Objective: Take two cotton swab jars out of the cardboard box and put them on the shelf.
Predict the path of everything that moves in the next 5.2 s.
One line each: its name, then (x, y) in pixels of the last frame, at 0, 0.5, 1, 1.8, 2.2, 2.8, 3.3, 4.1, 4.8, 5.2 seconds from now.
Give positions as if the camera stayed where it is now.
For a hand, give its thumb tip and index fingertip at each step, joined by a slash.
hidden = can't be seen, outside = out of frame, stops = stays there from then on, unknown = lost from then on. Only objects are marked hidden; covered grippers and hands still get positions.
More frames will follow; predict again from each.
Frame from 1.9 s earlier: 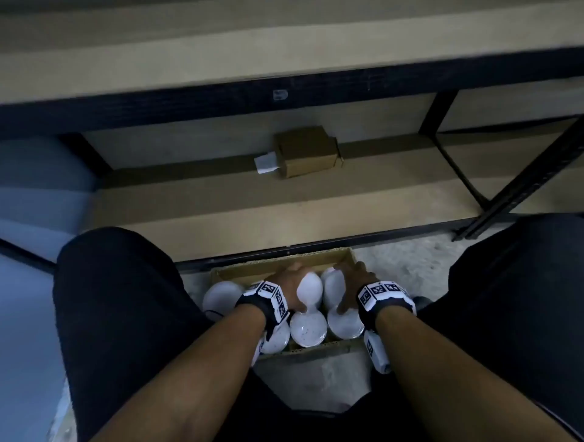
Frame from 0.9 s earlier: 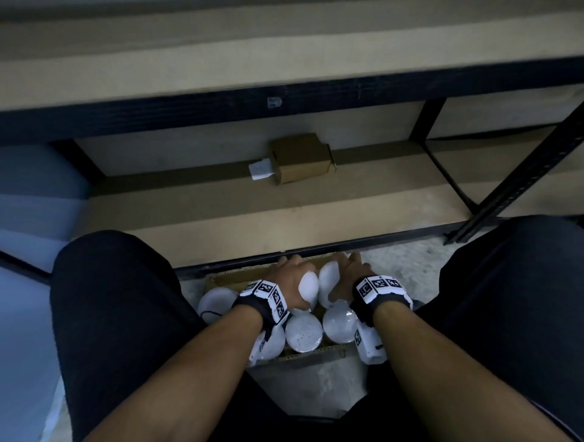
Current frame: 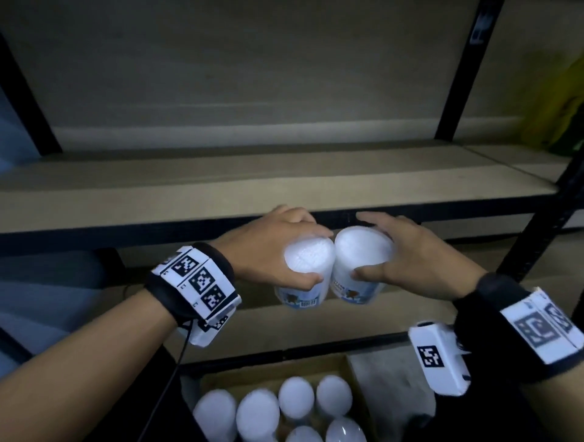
white cotton swab jar: (306, 271) (309, 187) (312, 179) (311, 185) (310, 181) (314, 168) (314, 160) (317, 156) (314, 147) (314, 147)
white cotton swab jar: (360, 264) (367, 185) (360, 179) (359, 182) (358, 178) (354, 163) (350, 154) stops
left hand: (316, 277)/(332, 235) (324, 173)/(336, 137) (326, 163)/(327, 140) (324, 159)/(320, 160) (322, 159)/(322, 155) (324, 146)/(325, 143) (323, 138)/(324, 136) (320, 144)/(323, 133) (333, 179)/(330, 183) (323, 240)/(325, 244)
right hand: (353, 275)/(356, 213) (357, 174)/(372, 130) (349, 165)/(365, 133) (366, 168)/(354, 158) (367, 163)/(354, 156) (362, 149)/(350, 145) (357, 140)/(343, 138) (364, 137)/(344, 132) (373, 173)/(380, 186) (360, 235)/(366, 246)

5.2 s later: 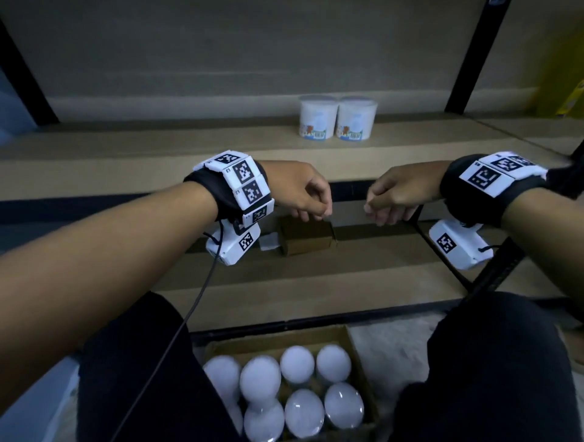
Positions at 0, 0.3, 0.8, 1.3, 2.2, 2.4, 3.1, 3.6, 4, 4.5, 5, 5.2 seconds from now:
white cotton swab jar: (222, 376) (222, 376) (222, 376) (232, 364) (254, 349) (259, 349) (263, 348) (262, 334) (257, 300) (204, 210) (190, 117) (191, 111)
white cotton swab jar: (260, 378) (260, 378) (260, 378) (254, 370) (275, 354) (282, 352) (286, 351) (291, 332) (298, 296) (264, 218) (237, 99) (240, 100)
left hand: (326, 211)/(328, 215) (307, 254)/(309, 258) (261, 332)/(264, 321) (228, 372)/(229, 343) (252, 384)/(256, 348) (259, 381)/(267, 343) (263, 378)/(271, 339) (266, 354)/(279, 318) (268, 314)/(286, 279) (248, 248)/(274, 207) (227, 138)/(247, 108) (228, 133)/(245, 104)
right hand: (364, 207)/(370, 218) (343, 246)/(346, 254) (285, 327)/(286, 311) (252, 403)/(257, 358) (281, 382)/(286, 333) (287, 370)/(294, 331) (289, 363)/(301, 328) (300, 347)/(298, 306) (310, 309)/(300, 272) (306, 247)/(288, 204) (279, 133)/(278, 105) (272, 128)/(273, 105)

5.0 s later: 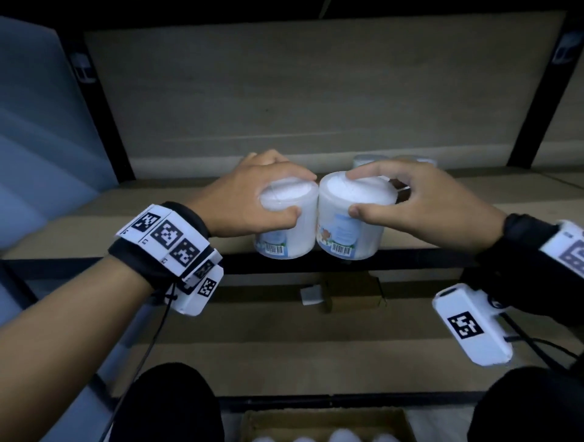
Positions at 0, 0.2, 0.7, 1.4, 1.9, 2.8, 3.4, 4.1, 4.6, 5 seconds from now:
white cotton swab jar: (287, 219) (286, 212) (285, 214) (286, 217) (284, 212) (286, 188) (293, 182) (296, 181) (293, 177) (293, 177)
white cotton swab jar: (353, 216) (345, 208) (337, 213) (334, 216) (332, 210) (326, 185) (331, 179) stops
left hand: (295, 210)/(313, 179) (294, 203)/(309, 174) (294, 206)/(302, 175) (297, 196)/(295, 196) (292, 192)/(295, 192) (292, 169)/(294, 167) (303, 164)/(304, 162) (305, 173)/(312, 167) (348, 238)/(347, 242) (367, 325)/(369, 329)
right hand: (351, 208)/(347, 178) (340, 200)/(338, 175) (333, 202)/(328, 181) (335, 197)/(323, 192) (344, 192)/(323, 193) (330, 173)/(320, 169) (338, 167)/(327, 163) (350, 183)/(334, 171) (400, 247)/(402, 248) (418, 311)/(405, 317)

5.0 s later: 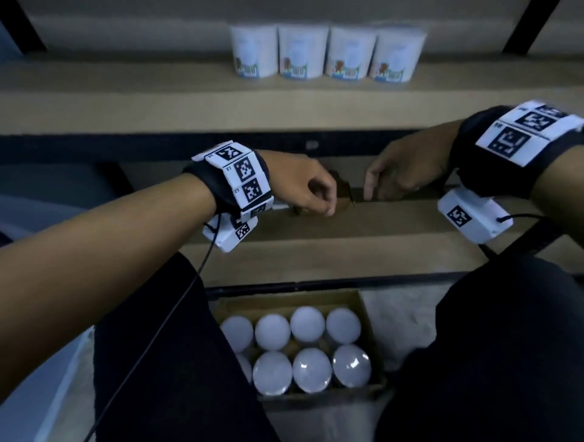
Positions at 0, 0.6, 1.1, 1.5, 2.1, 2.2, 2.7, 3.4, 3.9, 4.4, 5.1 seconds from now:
white cotton swab jar: (308, 324) (308, 324) (316, 314) (318, 314) (319, 316) (319, 316) (320, 305) (320, 259) (244, 172) (102, 35) (75, 50)
white cotton swab jar: (343, 325) (343, 325) (337, 312) (334, 311) (333, 314) (332, 313) (337, 308) (363, 256) (323, 155) outside (135, 38)
left hand: (330, 211)/(332, 216) (312, 300)/(314, 287) (322, 342)/(323, 305) (323, 345)/(325, 305) (317, 339)/(320, 317) (320, 338)/(321, 316) (327, 331)/(326, 307) (319, 265)/(338, 232) (262, 187)/(295, 138) (154, 61)/(179, 10) (108, 52)/(137, 31)
right hand: (383, 197)/(370, 203) (344, 293)/(342, 281) (337, 333)/(342, 299) (327, 334)/(337, 303) (332, 328)/(339, 308) (333, 324)/(340, 307) (327, 329)/(341, 294) (354, 273)/(343, 226) (329, 192)/(300, 130) (211, 52)/outside (159, 64)/outside

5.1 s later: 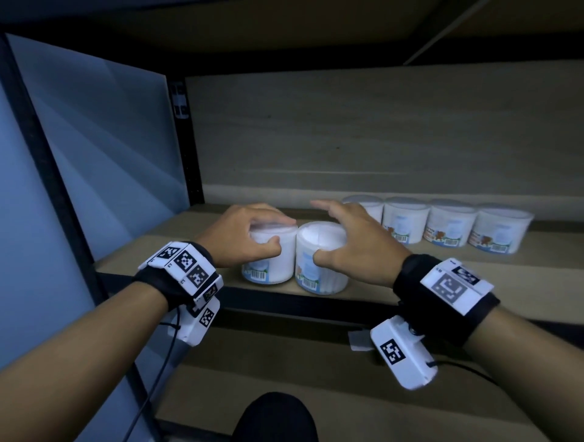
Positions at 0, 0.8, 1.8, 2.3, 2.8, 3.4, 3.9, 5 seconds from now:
white cotton swab jar: (270, 253) (272, 257) (278, 233) (283, 224) (289, 218) (327, 220) (384, 231) hidden
white cotton swab jar: (321, 258) (319, 261) (317, 233) (319, 223) (321, 219) (367, 220) (419, 235) hidden
left hand: (277, 242)/(296, 225) (284, 239)/(287, 233) (287, 217)/(289, 214) (292, 207)/(292, 205) (293, 206)/(295, 199) (324, 222)/(325, 197) (383, 263)/(384, 248) outside
right hand: (314, 255)/(312, 201) (321, 244)/(312, 243) (320, 223)/(314, 221) (321, 212)/(316, 209) (325, 207)/(317, 206) (374, 211)/(381, 205) (456, 276)/(455, 278) outside

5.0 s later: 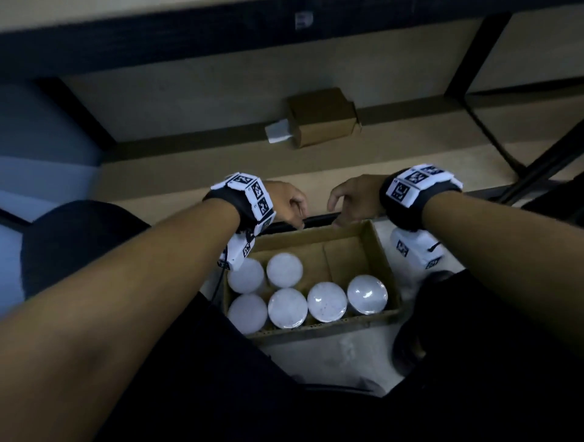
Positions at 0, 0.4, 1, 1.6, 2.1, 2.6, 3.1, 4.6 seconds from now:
white cotton swab jar: (245, 275) (245, 275) (257, 271) (268, 265) (271, 264) (286, 245) (309, 228) outside
white cotton swab jar: (285, 270) (285, 270) (278, 268) (284, 262) (287, 261) (305, 245) (340, 227) outside
left hand: (304, 229)/(306, 221) (280, 261)/(279, 235) (263, 282)/(254, 258) (275, 268)/(264, 256) (280, 273)/(269, 259) (289, 262)/(285, 241) (317, 238)/(320, 207) outside
right hand: (329, 229)/(331, 217) (291, 254)/(294, 237) (272, 291)/(276, 257) (279, 278)/(289, 246) (279, 281)/(293, 243) (299, 261)/(311, 231) (336, 238)/(340, 200) outside

